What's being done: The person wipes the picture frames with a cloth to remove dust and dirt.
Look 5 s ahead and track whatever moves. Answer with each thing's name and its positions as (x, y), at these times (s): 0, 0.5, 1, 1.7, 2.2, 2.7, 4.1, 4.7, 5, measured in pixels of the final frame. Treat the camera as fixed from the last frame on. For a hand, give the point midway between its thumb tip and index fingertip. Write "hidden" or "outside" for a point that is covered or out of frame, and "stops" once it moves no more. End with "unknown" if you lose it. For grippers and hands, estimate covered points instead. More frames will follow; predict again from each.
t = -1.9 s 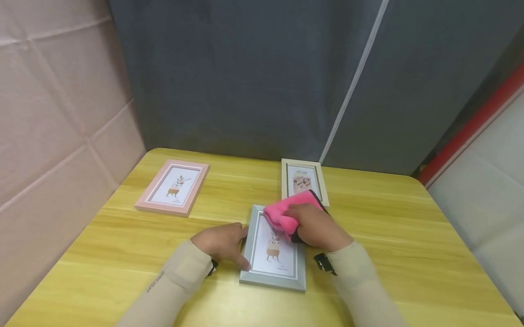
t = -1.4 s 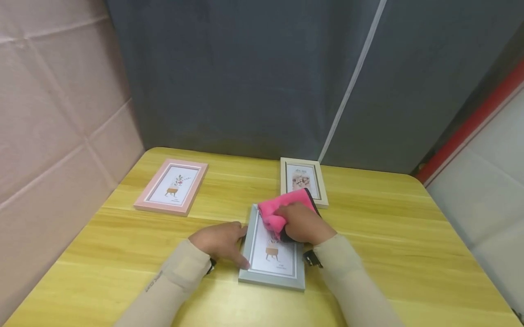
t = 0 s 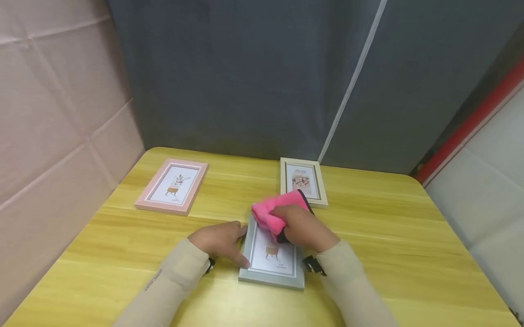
pink cleaning cloth: (279, 212) (269, 255) (273, 223) (269, 250) (267, 226) (268, 218) (268, 247) (273, 218) (273, 216)
right hand: (273, 230) (257, 272) (259, 238) (266, 270) (258, 242) (262, 236) (265, 266) (261, 235) (266, 235)

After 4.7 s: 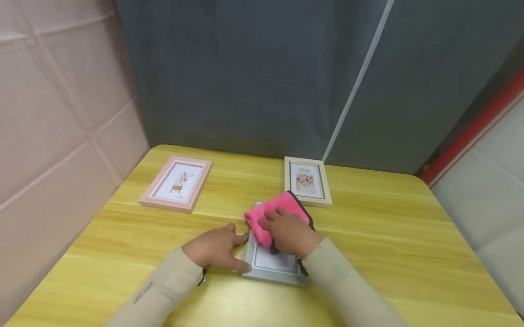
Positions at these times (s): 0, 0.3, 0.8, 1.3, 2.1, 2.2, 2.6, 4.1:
pink cleaning cloth: (277, 217) (277, 215) (273, 259) (284, 256) (272, 262) (281, 260) (286, 259) hidden
left hand: (249, 255) (248, 253) (246, 246) (252, 239) stops
right hand: (264, 233) (270, 233) (269, 282) (286, 280) (264, 291) (280, 291) (287, 287) unknown

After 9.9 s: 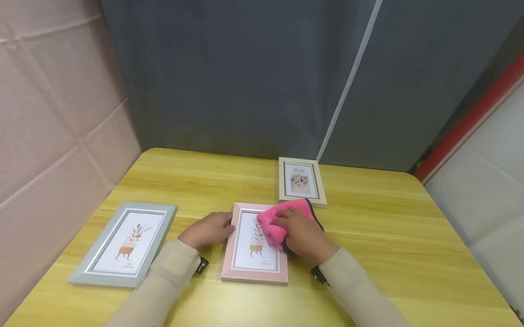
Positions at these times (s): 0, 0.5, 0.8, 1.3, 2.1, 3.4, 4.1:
pink cleaning cloth: (286, 222) (292, 261) (288, 248) (284, 225) (285, 251) (282, 242) hidden
right hand: (277, 233) (281, 283) (279, 269) (279, 235) (280, 262) (276, 253) unknown

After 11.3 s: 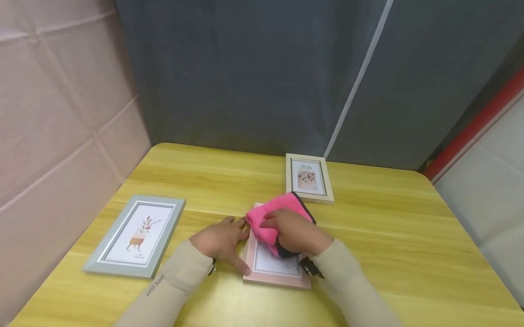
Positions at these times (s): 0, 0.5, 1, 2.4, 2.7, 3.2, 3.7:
pink cleaning cloth: (278, 221) (275, 250) (279, 219) (276, 216) (279, 218) (275, 259) (297, 255)
left hand: (250, 255) (250, 255) (251, 254) (250, 253) (251, 247) (252, 241) (251, 242)
right hand: (267, 236) (266, 270) (268, 231) (261, 233) (270, 239) (268, 283) (298, 283)

